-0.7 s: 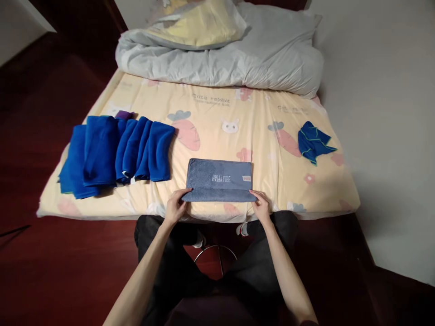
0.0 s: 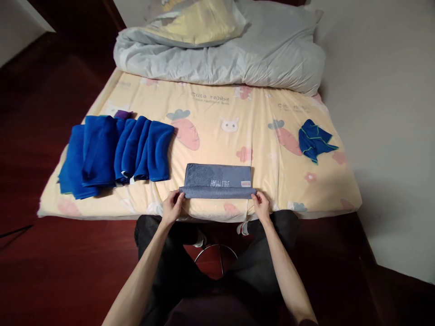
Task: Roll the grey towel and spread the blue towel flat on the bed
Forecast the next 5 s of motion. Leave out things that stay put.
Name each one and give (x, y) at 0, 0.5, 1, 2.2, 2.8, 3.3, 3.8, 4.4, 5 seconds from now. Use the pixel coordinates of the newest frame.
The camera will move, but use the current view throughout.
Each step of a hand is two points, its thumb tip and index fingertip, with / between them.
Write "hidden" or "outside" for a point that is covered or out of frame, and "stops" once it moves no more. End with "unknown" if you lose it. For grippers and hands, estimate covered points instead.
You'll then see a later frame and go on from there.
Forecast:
grey towel: (218, 182) (218, 184) (220, 186) (220, 185) (220, 185) (220, 186) (218, 192) stops
left hand: (184, 193)/(183, 192) (184, 194)/(180, 188) (181, 193)/(180, 188) (190, 199)/(191, 192) (186, 197)/(189, 188) (185, 195)/(186, 189) (181, 192)/(182, 194) (182, 191)/(182, 187) (175, 201)/(175, 200)
right hand: (253, 195)/(253, 195) (252, 195)/(253, 192) (254, 194)/(255, 192) (254, 195)/(249, 188) (253, 197)/(249, 188) (254, 195)/(250, 189) (251, 194)/(253, 188) (251, 193)/(253, 189) (258, 191)/(258, 189)

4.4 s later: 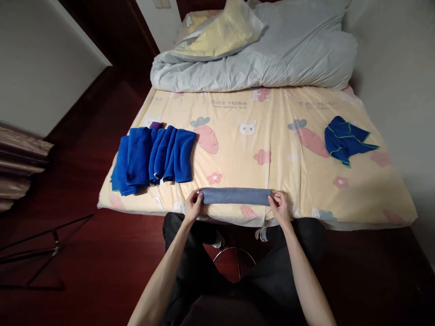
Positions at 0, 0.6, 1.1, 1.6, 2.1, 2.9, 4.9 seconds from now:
grey towel: (236, 196) (236, 196) (235, 193) (227, 186) (155, 164) (155, 171) (159, 165)
left hand: (202, 193)/(202, 189) (196, 201)/(196, 201) (227, 190)/(227, 195) (208, 184)/(209, 179) (116, 179)/(119, 155) (122, 183)/(122, 169) (188, 281)/(194, 278)
right hand: (269, 198)/(272, 193) (277, 195)/(277, 194) (254, 198)/(249, 189) (243, 197)/(240, 188) (158, 196)/(167, 179) (146, 194)/(156, 184) (328, 181)/(328, 174)

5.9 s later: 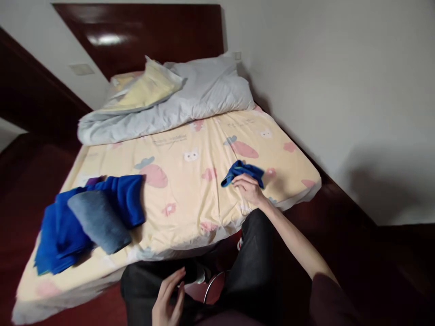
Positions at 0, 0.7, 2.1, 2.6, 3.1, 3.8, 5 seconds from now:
blue towel with green trim: (245, 174) outside (311, 241) (329, 253) (232, 218) (200, 147) (206, 188)
left hand: (183, 286)/(184, 274) (156, 324)/(149, 316) (240, 261)/(239, 244) (239, 233)/(244, 231) (111, 198)/(123, 192) (97, 175)/(112, 168) (184, 204)/(186, 193)
right hand: (239, 181)/(234, 187) (183, 257)/(216, 254) unknown

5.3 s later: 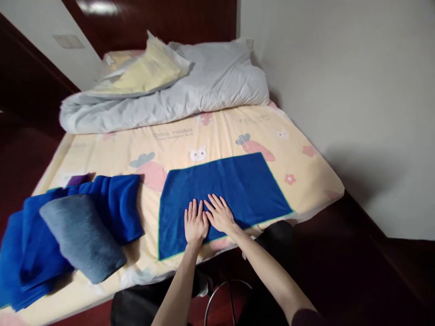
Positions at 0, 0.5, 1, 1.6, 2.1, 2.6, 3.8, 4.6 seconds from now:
blue towel with green trim: (221, 199) (221, 203) (231, 197) (231, 197) (234, 196) (230, 194) (221, 196) (221, 196)
left hand: (205, 214)/(202, 202) (189, 218)/(183, 206) (173, 194)/(172, 185) (169, 167)/(164, 168) (226, 195)/(225, 184) (206, 186)/(206, 174) (179, 216)/(177, 196) (174, 267)/(169, 247)
right hand: (206, 213)/(204, 202) (263, 194)/(265, 183) (266, 193)/(268, 182) (265, 192)/(268, 180) (265, 192)/(267, 181) (226, 187)/(224, 176) (274, 185)/(277, 175) (259, 228)/(258, 221)

